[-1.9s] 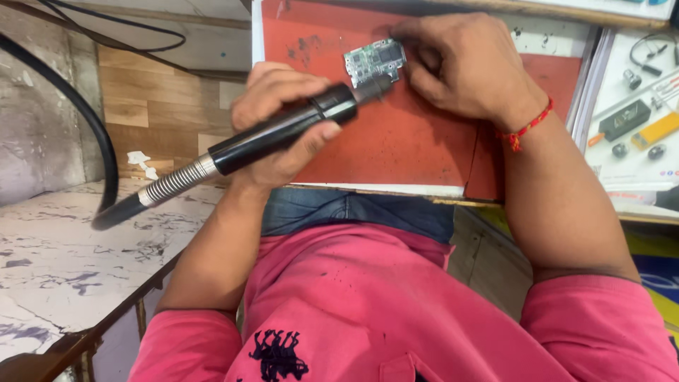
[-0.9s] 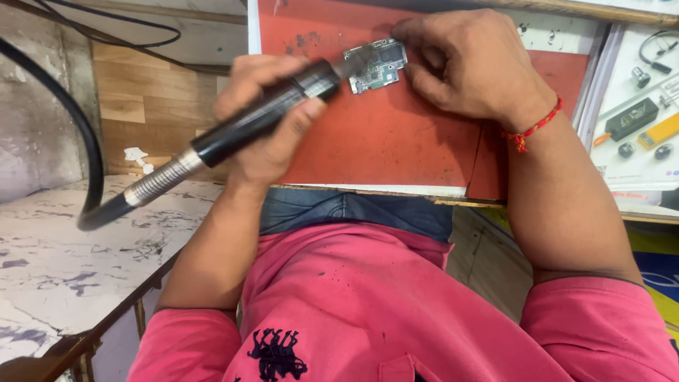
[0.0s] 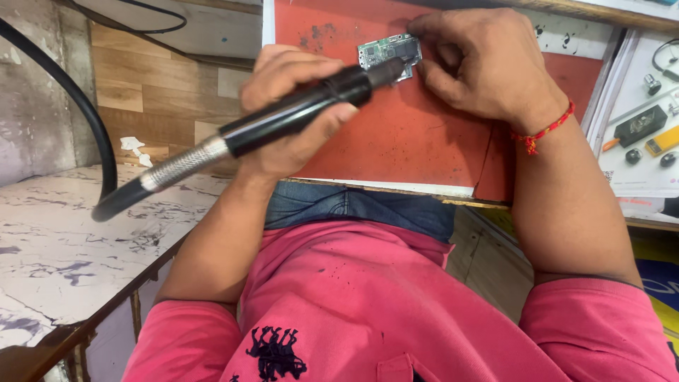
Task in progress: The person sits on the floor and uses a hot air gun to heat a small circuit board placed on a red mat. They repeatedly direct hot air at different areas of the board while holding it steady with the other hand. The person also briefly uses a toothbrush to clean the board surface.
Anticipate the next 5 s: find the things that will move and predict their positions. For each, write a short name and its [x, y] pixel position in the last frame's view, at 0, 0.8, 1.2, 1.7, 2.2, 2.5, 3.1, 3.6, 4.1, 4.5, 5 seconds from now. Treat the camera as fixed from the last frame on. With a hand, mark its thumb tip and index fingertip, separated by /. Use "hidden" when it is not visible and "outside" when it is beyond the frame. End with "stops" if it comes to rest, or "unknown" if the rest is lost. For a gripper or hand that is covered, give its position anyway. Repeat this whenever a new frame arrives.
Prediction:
black hot air gun with hose: [291, 112] [277, 149] [270, 137] [254, 140] [288, 130] [258, 134] [280, 127] [281, 119] [281, 112] [286, 116] [292, 118]
left hand: [353, 113]/[334, 72] [341, 140]/[327, 102] [324, 125]/[303, 85] [305, 113]/[281, 83] [347, 124]/[323, 82] [311, 106]/[288, 81] [340, 116]/[318, 77] [345, 119]/[330, 82] [340, 112]/[324, 77] [350, 121]/[334, 83] [354, 124]/[339, 80]

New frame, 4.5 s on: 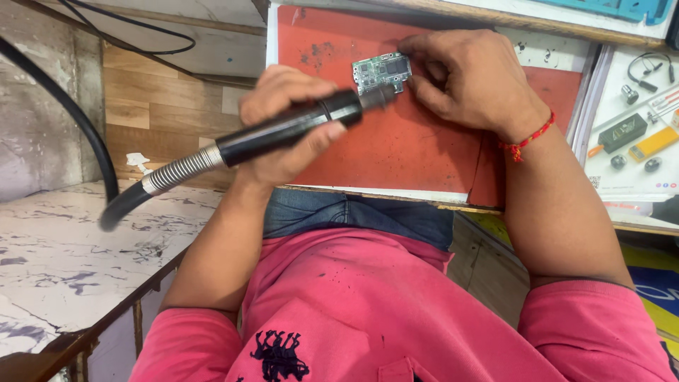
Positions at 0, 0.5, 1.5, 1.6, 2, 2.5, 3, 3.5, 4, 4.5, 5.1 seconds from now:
black hot air gun with hose: [284, 129] [289, 131] [277, 111] [287, 124] [287, 123] [287, 130] [293, 133] [286, 114] [284, 112] [279, 109] [286, 118]
left hand: [345, 133]/[329, 98] [349, 137]/[334, 95] [333, 100]/[312, 65] [346, 128]/[329, 86] [347, 129]/[330, 90] [349, 136]/[335, 95] [352, 139]/[338, 97] [346, 116]/[326, 77] [347, 110]/[323, 70] [336, 98]/[311, 57] [345, 117]/[326, 77]

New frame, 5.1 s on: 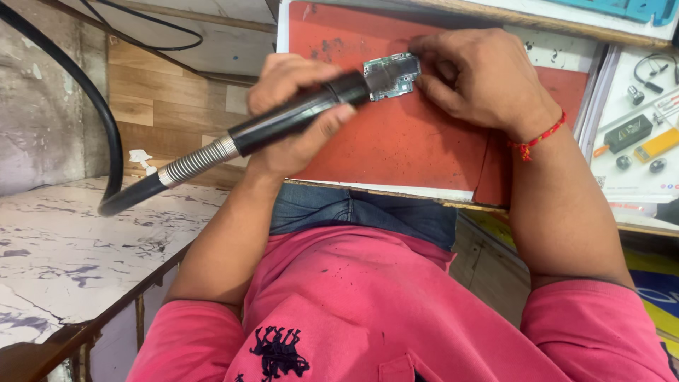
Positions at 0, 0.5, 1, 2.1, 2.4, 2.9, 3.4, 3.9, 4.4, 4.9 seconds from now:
black hot air gun with hose: [294, 115] [281, 106] [281, 114] [263, 129] [298, 155] outside outside outside stops
small green circuit board: [392, 76] [394, 73] [395, 66] [392, 71] [359, 63] [359, 63] [372, 83] [433, 76] [446, 77] [446, 79]
purple and teal toothbrush: hidden hidden hidden hidden [535, 121] [535, 121] [527, 105] [521, 93] [530, 123] [454, 108]
left hand: [352, 115]/[334, 75] [329, 90]/[313, 59] [338, 102]/[319, 69] [324, 114]/[302, 84] [369, 156]/[343, 99] outside outside [413, 106]/[409, 61] [418, 108]/[411, 68] [416, 117]/[413, 73]
right hand: [424, 74]/[413, 47] [428, 75]/[416, 47] [428, 72]/[420, 43] [428, 77]/[424, 49] [367, 163]/[353, 96] [405, 83]/outside [413, 95]/[415, 70] [517, 112]/[524, 106] [525, 139]/[521, 130] [466, 126]/[449, 84]

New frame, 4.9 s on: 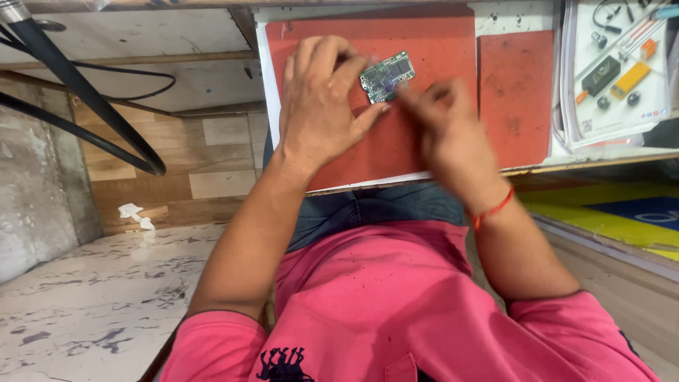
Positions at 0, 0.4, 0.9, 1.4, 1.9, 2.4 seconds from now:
small green circuit board: [387, 77] [391, 76] [387, 65] [381, 71] [381, 87] [382, 96]
purple and teal toothbrush: [408, 99] [400, 104] [422, 72] [393, 86] [392, 105] [464, 97]
left hand: [379, 112]/[365, 72] [380, 107]/[359, 75] [375, 102]/[353, 71] [379, 111]/[357, 83] [374, 113]/[354, 85] [381, 128]/[361, 95]
right hand: [428, 110]/[401, 74] [439, 137]/[408, 96] [445, 123]/[418, 75] [420, 134]/[395, 99] [421, 134]/[398, 103] [458, 110]/[462, 68]

